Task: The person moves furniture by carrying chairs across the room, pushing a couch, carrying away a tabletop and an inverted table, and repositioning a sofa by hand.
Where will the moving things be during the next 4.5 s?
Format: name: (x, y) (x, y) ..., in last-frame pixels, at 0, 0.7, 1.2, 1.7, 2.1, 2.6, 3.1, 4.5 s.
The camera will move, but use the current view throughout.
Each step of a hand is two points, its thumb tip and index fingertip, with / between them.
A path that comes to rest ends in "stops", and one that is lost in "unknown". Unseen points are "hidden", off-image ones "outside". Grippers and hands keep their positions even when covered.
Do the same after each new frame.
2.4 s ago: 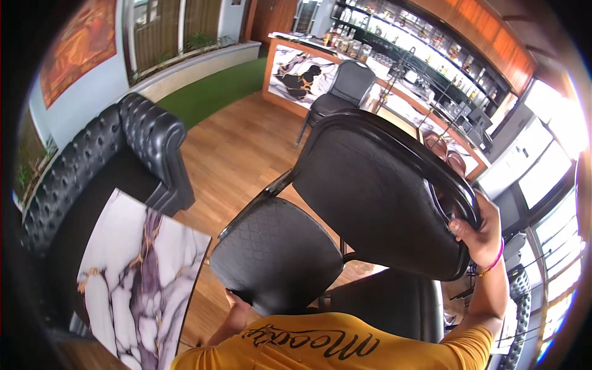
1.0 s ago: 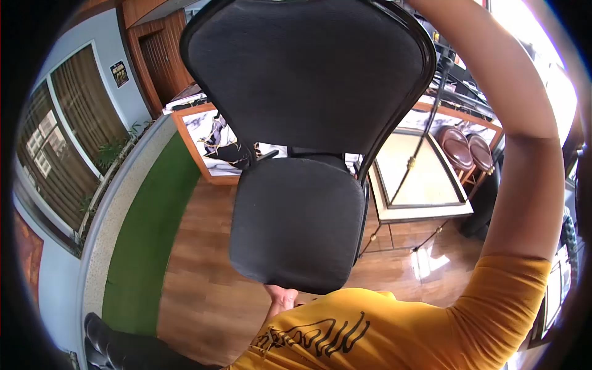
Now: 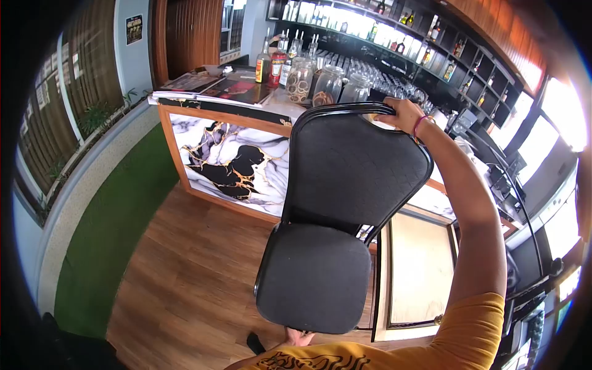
black padded chair: (328, 227) (338, 205) (323, 237) (331, 327) stops
left hand: (289, 314)/(304, 312) (304, 294)/(313, 291) (256, 339)/(267, 336) outside unknown
right hand: (377, 119)/(384, 107) (372, 123)/(375, 117) (365, 136)/(368, 125) (290, 353)/(286, 349) outside unknown

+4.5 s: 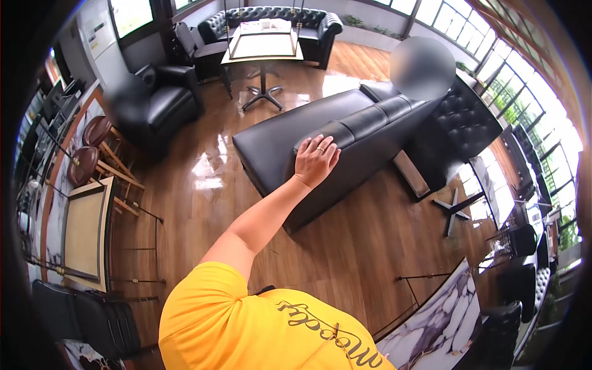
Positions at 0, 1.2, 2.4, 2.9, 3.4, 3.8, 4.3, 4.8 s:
black leather high-back bench: (342, 143) (311, 117) (324, 141) (340, 148) (342, 157) (337, 159) (335, 154) (317, 138)
left hand: (337, 151)/(334, 146) (250, 82)/(245, 81) (269, 188)/(259, 169) (295, 217)/(313, 211) (326, 236)/(340, 236) (327, 249)/(331, 241) (316, 238)/(314, 228) (256, 179)/(259, 169)
right hand: (394, 339)/(383, 338) (374, 319)/(364, 318) (362, 279)/(353, 285) (342, 170)/(373, 159) (362, 184)/(387, 167) (381, 184)/(385, 173) (361, 171)/(354, 167) (305, 137)/(300, 136)

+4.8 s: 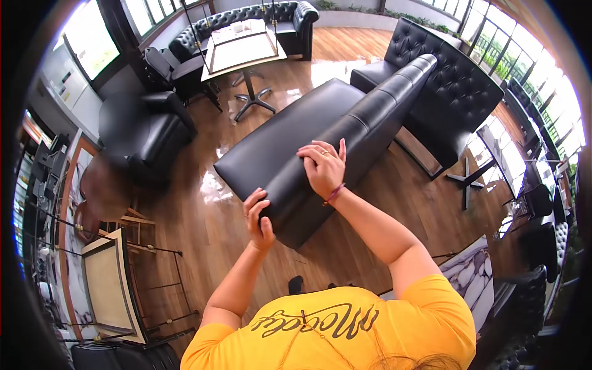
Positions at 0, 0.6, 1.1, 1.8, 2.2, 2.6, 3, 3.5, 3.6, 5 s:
black leather high-back bench: (324, 148) (325, 141) (333, 125) (325, 136) stops
purple-veined marble table with thin legs: (462, 282) (462, 282) (462, 282) (462, 282) (462, 282) (428, 357) (438, 337) (423, 326) (415, 328) (386, 360)
left hand: (269, 216)/(270, 203) (267, 221)/(268, 211) (305, 153)/(309, 145) (277, 216)/(274, 209) (290, 298)/(290, 297) (271, 328)/(269, 327) (263, 330)/(262, 329) (248, 330)/(248, 329) (234, 328)/(234, 327) outside
right hand: (312, 155)/(307, 155) (353, 137)/(348, 129) (369, 94)/(365, 91) (361, 321)/(363, 318) (390, 369)/outside (412, 365)/(399, 358) (409, 350)/(403, 346) (373, 338)/(367, 333) (359, 337)/(354, 331) (445, 347)/(450, 349)

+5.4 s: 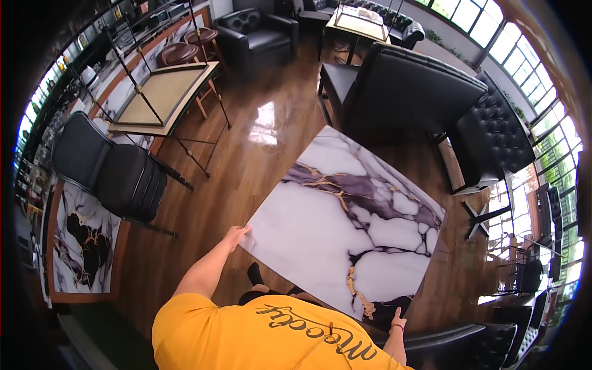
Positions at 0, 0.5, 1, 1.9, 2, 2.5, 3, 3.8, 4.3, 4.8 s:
purple-veined marble table with thin legs: (344, 222) (308, 186) (287, 153) (285, 128) (287, 119) (282, 92) (278, 81) (277, 62) (278, 59) (278, 65)
left hand: (251, 227)/(250, 232) (209, 192)/(209, 197) (234, 189)/(229, 187) (231, 132)/(230, 129) (234, 123)/(234, 121) (229, 94)/(225, 89) (237, 125)/(240, 133) (248, 98)/(246, 100) (254, 88)/(252, 91) (258, 87)/(257, 91)
right hand: (399, 307)/(403, 319) (368, 267)/(377, 282) (349, 220)/(361, 237) (310, 206)/(309, 222) (300, 198)/(297, 214) (237, 140)/(233, 151) (335, 132)/(341, 138) (326, 94)/(325, 103) (329, 85)/(330, 94) (332, 90)/(333, 98)

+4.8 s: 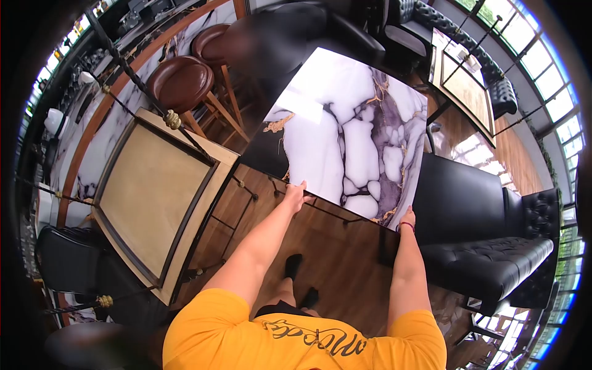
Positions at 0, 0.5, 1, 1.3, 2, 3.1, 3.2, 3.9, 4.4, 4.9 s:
purple-veined marble table with thin legs: (344, 137) (355, 129) (407, 135) stops
white marble pedestal table with black corner: (519, 327) (519, 327) (519, 327) (519, 327) (519, 327) (519, 327) (519, 327) (516, 328) (515, 328) (509, 344)
left hand: (305, 181)/(302, 181) (275, 170)/(281, 173) (318, 234)/(314, 235) (345, 269)/(341, 266) (407, 284)/(403, 282) (466, 333)/(464, 330) (471, 326)/(469, 324) (508, 328)/(503, 327) (507, 330)/(504, 330) (497, 345)/(492, 344)
right hand: (409, 204)/(405, 210) (393, 224)/(405, 220) (382, 257)/(392, 248) (360, 355)/(358, 357) (402, 359)/(398, 357) outside outside outside outside outside

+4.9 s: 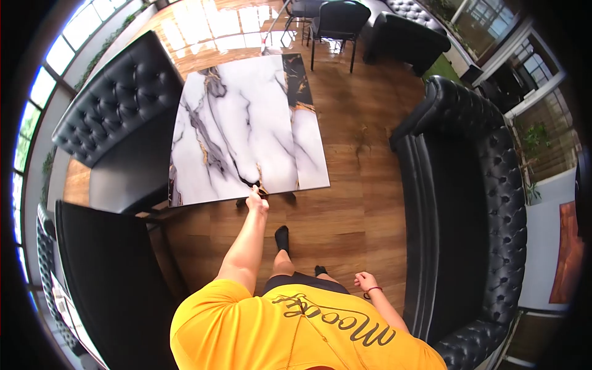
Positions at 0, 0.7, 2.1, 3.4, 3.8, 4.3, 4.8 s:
white marble pedestal table with black corner: (246, 128) (229, 262) outside outside outside outside outside
left hand: (253, 183)/(257, 190) (260, 298)/(263, 298) outside outside outside outside outside
right hand: (355, 275)/(354, 277) (362, 309)/(362, 313) outside (334, 331)/(344, 318) (335, 360)/(345, 349) outside (297, 350)/(299, 345)

